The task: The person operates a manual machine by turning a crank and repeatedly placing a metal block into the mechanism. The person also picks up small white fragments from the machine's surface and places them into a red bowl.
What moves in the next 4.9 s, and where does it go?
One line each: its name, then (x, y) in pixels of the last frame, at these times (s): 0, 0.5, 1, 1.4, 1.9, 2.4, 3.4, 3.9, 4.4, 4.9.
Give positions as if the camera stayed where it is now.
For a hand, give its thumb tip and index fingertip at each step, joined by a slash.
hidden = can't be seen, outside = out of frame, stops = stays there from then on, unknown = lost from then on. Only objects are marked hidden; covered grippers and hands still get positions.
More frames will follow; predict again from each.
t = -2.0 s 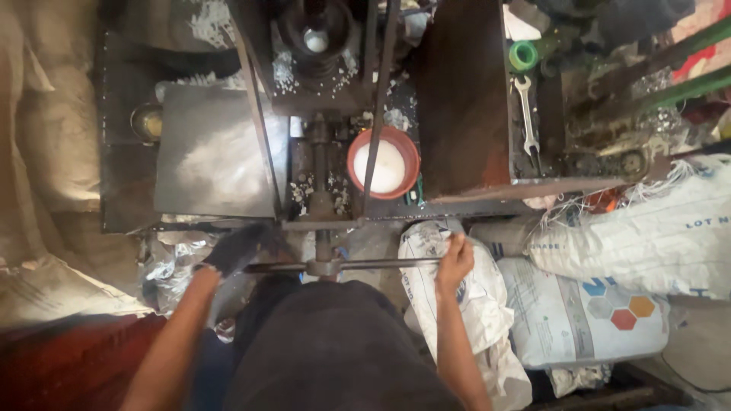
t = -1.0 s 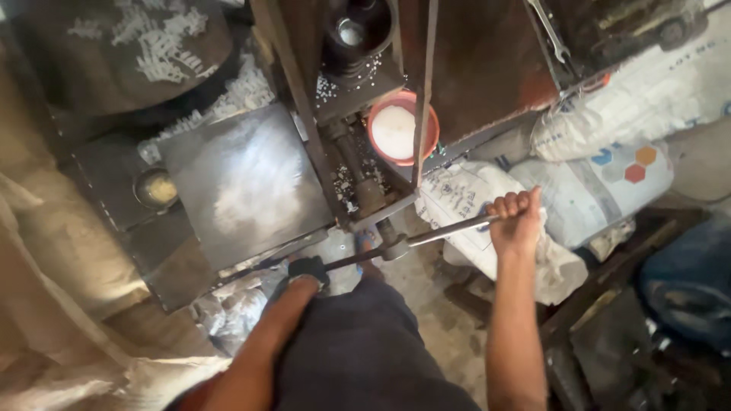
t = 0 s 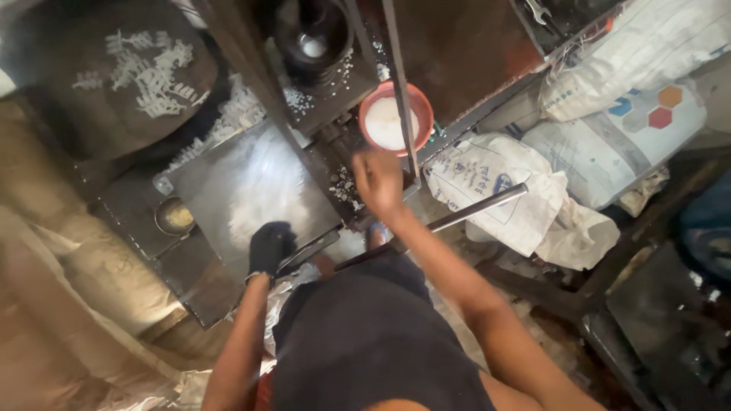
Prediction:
metal mold block with pins: hidden hidden (265, 148) (240, 211) (241, 207) (241, 207) (243, 204) (261, 222) (273, 210) (275, 211)
flat metal mold half: hidden hidden (276, 157) (252, 217) (258, 217) (275, 208) hidden hidden hidden hidden
left hand: (284, 228)/(290, 226) (310, 147)/(298, 132) (277, 169)/(254, 151) (254, 229)/(223, 223) (242, 271)/(241, 264) (279, 218)/(267, 207) (254, 212)/(235, 185) (248, 209)/(253, 200) (287, 224)/(268, 183) (284, 225)/(273, 185)
right hand: (356, 161)/(357, 161) (341, 113)/(337, 119) (345, 122)/(345, 119) (302, 242)/(295, 231) (254, 241)/(264, 192) (302, 231)/(297, 215) (354, 179)/(355, 173) (362, 183)/(364, 177) stops

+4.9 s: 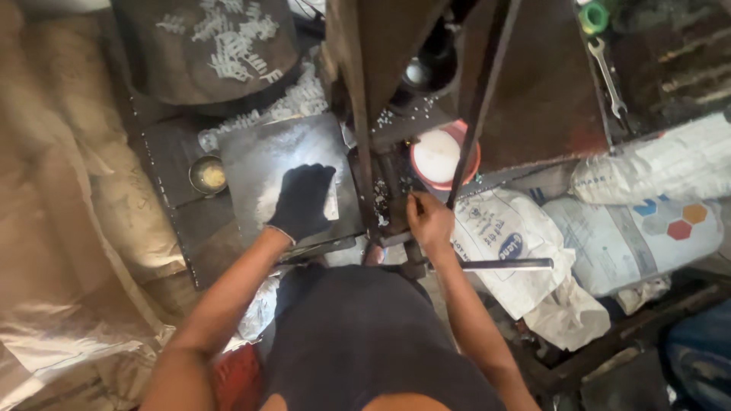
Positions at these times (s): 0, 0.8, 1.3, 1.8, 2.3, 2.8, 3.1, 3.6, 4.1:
metal mold block with pins: (324, 199) (282, 186) (285, 196) stops
flat metal mold half: hidden hidden hidden hidden hidden hidden hidden (338, 163) (318, 200)
left hand: (328, 214)/(332, 174) (291, 183)/(282, 159) (278, 176)/(272, 167) (258, 181)/(260, 174) (300, 219)/(261, 191) (293, 220)/(283, 218) (343, 210)/(334, 194) (342, 164)/(336, 153) (286, 230)/(274, 218)
right hand: (411, 198)/(414, 194) (344, 225)/(343, 218) (304, 204)/(302, 205) (326, 216)/(323, 218) (303, 178)/(273, 155) (300, 212)/(289, 197) (395, 204)/(397, 202) (397, 198)/(399, 196) (313, 211)/(335, 178)

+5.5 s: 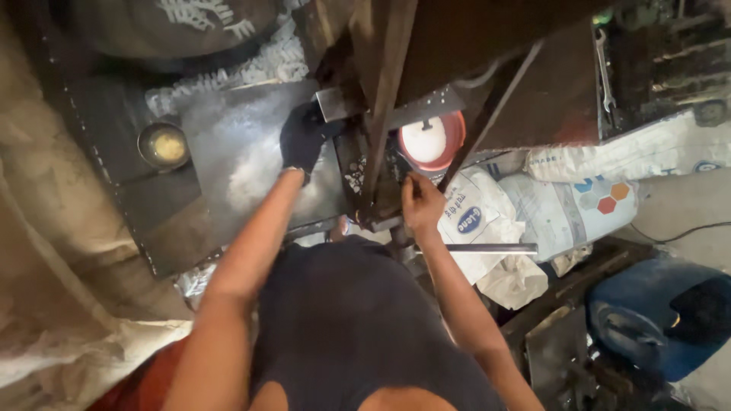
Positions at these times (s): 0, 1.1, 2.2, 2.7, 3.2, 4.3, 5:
steel crank bar: (409, 248) (403, 251) (405, 239) (428, 252) stops
left hand: (340, 124)/(315, 104) (288, 193)/(292, 189) (334, 279)/(323, 278) (381, 181)/(383, 175) (387, 180)/(391, 176) stops
right hand: (408, 178)/(411, 173) (435, 226)/(439, 219) (521, 187)/(502, 198) (543, 171)/(530, 174) outside outside outside

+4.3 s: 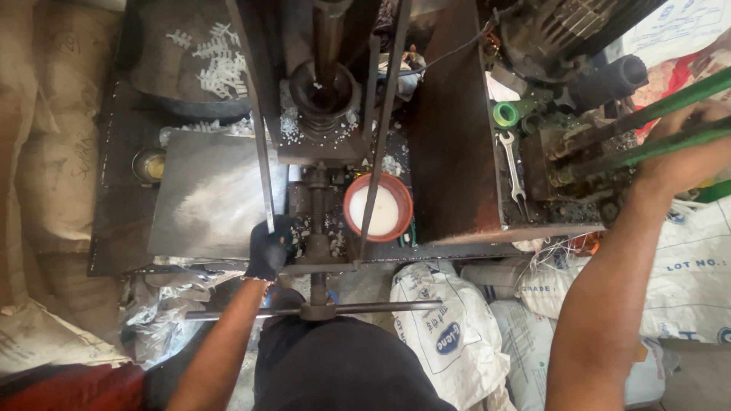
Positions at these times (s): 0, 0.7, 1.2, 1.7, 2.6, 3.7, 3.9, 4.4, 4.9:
steel crank bar: (318, 311) (318, 311) (318, 311) (318, 311) (324, 308) (315, 314) (335, 325) (327, 318) (327, 318)
left hand: (289, 220)/(296, 223) (288, 222)/(296, 224) (289, 223)/(296, 223) (289, 220)/(298, 216) (240, 315)/(232, 312) (257, 298)/(260, 304) (234, 254)/(245, 255) (259, 232)/(266, 237) (307, 182)/(297, 164)
right hand: (688, 114)/(683, 119) (697, 110)/(684, 117) (698, 124)/(690, 132) (686, 187)/(680, 205) (484, 273)/(499, 266) (203, 328)/(199, 326) (199, 305)/(203, 304) (318, 222)/(310, 231) (343, 187)/(338, 188)

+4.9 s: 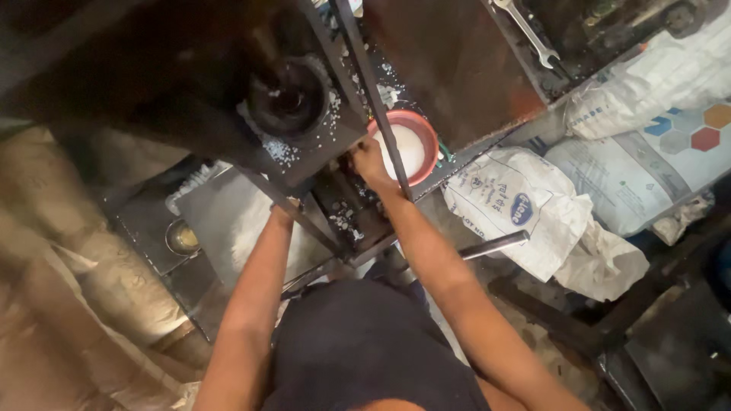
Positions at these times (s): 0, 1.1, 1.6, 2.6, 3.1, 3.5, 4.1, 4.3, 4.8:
metal mold block with pins: hidden (237, 229) (232, 231) (229, 235) (234, 236) (234, 236) (234, 236) (234, 236) (246, 245)
flat metal mold half: hidden (249, 236) (245, 238) (245, 240) (255, 237) (272, 251) hidden hidden hidden
left hand: (315, 160)/(294, 148) (252, 241)/(220, 234) (251, 240)/(215, 233) (242, 245)/(218, 238) (241, 282)/(245, 275) (281, 279)/(260, 256) (286, 178)/(283, 161) (296, 170)/(292, 160) (267, 268)/(232, 224)
right hand: (350, 144)/(346, 147) (324, 152)/(331, 142) (330, 160)/(333, 152) (352, 182)/(353, 176) (244, 256)/(257, 208) (264, 273)/(271, 222) (348, 204)/(350, 198) (349, 205)/(352, 199) (359, 205)/(360, 198)

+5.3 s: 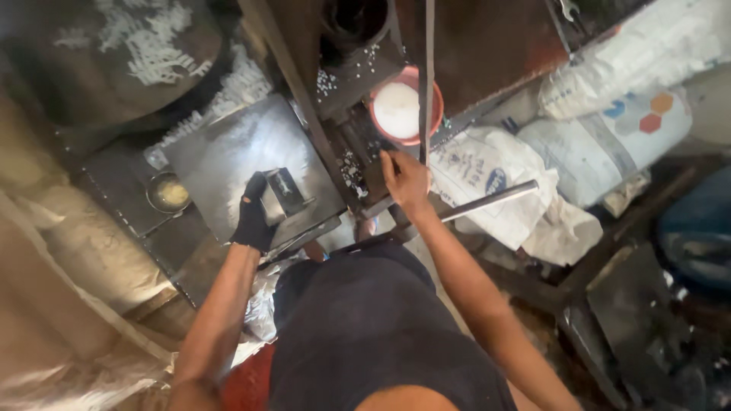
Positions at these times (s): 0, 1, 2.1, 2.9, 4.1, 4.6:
metal mold block with pins: (280, 195) (285, 174) (290, 182) (252, 189) (255, 187) (255, 201)
left hand: (262, 176)/(276, 172) (299, 198)/(278, 151) (297, 196)/(285, 151) (235, 168)/(227, 159) (236, 215)/(222, 199) (271, 211)/(240, 199)
right hand: (382, 154)/(386, 155) (377, 157)/(381, 158) (377, 159)/(382, 161) (294, 206)/(294, 204) (282, 158)/(277, 160) (254, 182)/(241, 178)

